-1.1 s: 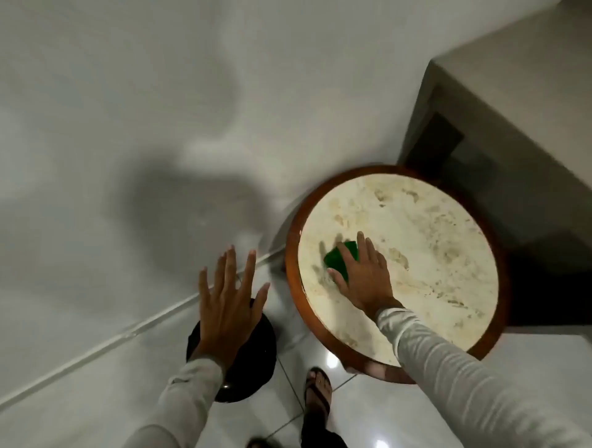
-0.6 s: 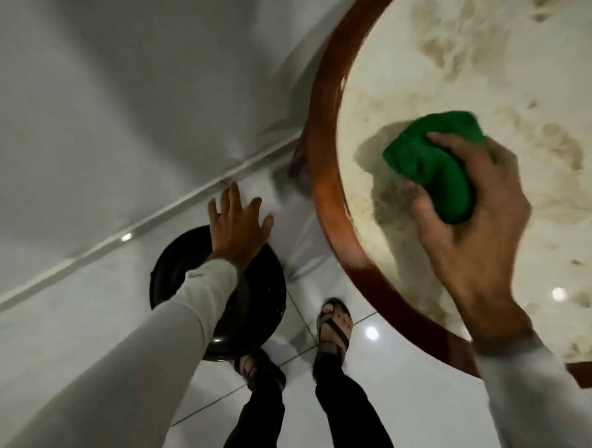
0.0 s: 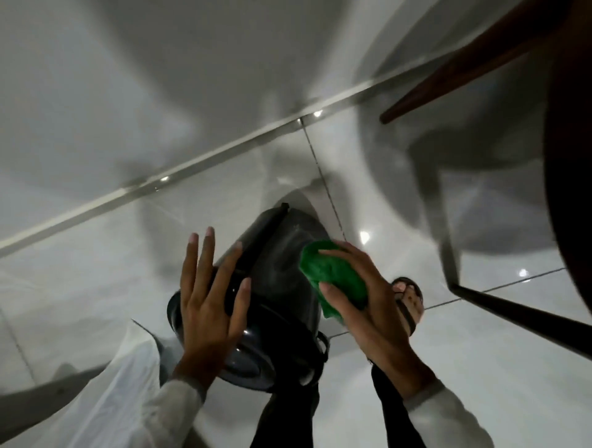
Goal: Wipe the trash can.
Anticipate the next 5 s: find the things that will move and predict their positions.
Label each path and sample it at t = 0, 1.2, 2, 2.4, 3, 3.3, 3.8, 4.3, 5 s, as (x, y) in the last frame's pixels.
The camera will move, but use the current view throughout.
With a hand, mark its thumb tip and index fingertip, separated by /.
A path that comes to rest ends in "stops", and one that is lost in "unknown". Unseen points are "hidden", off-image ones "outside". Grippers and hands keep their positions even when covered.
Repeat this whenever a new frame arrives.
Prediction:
green rag: (333, 276) (268, 243) (248, 312) (264, 273) (286, 290) (344, 271) (338, 286) (316, 274) (287, 316)
black pedal trash can: (264, 300) (251, 295) (257, 297) (249, 302) (244, 300) (272, 310) (297, 348) (294, 363) (274, 364)
left hand: (241, 273)/(233, 247) (211, 304)/(199, 271) (201, 316)/(189, 288) (161, 307)/(166, 288) (152, 298)/(167, 291) (235, 317)/(248, 311) (272, 359)/(226, 329) (266, 371)/(230, 344) (250, 368)/(216, 339)
right hand: (319, 285)/(318, 253) (267, 255)/(261, 252) (225, 339)/(222, 304) (262, 281)/(260, 261) (284, 292)/(283, 278) (344, 256)/(343, 250) (335, 292)/(334, 281) (310, 274)/(312, 260) (278, 321)/(273, 311)

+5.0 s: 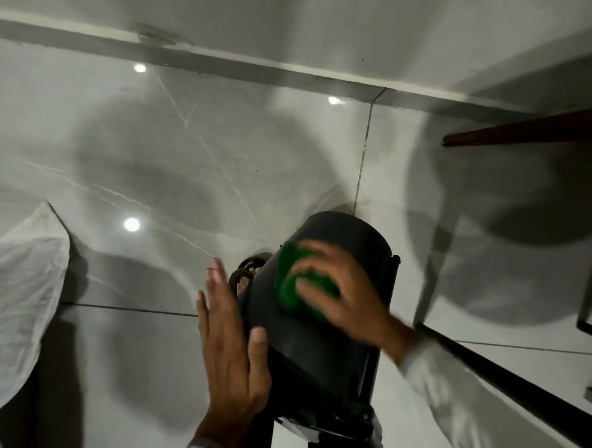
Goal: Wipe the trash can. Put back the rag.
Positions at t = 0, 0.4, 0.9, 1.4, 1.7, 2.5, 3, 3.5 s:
green rag: (302, 280) (335, 222) (390, 292) (409, 330) (349, 366) (425, 308) (502, 250) outside
black pedal trash can: (316, 328) (325, 318) (351, 320) (384, 337) (379, 344) (380, 358) (452, 353) (464, 312)
left hand: (257, 321)/(221, 267) (272, 317)/(238, 262) (282, 298)/(258, 251) (296, 296)/(271, 247) (284, 310)/(260, 260) (348, 399)/(326, 348) (351, 193)/(303, 214) (443, 106)/(391, 69)
right hand: (292, 280)/(286, 268) (326, 219)/(326, 213) (383, 299)/(383, 280) (400, 339)/(402, 316) (336, 389)/(330, 362) (420, 304)/(423, 289) (506, 240)/(512, 219) outside

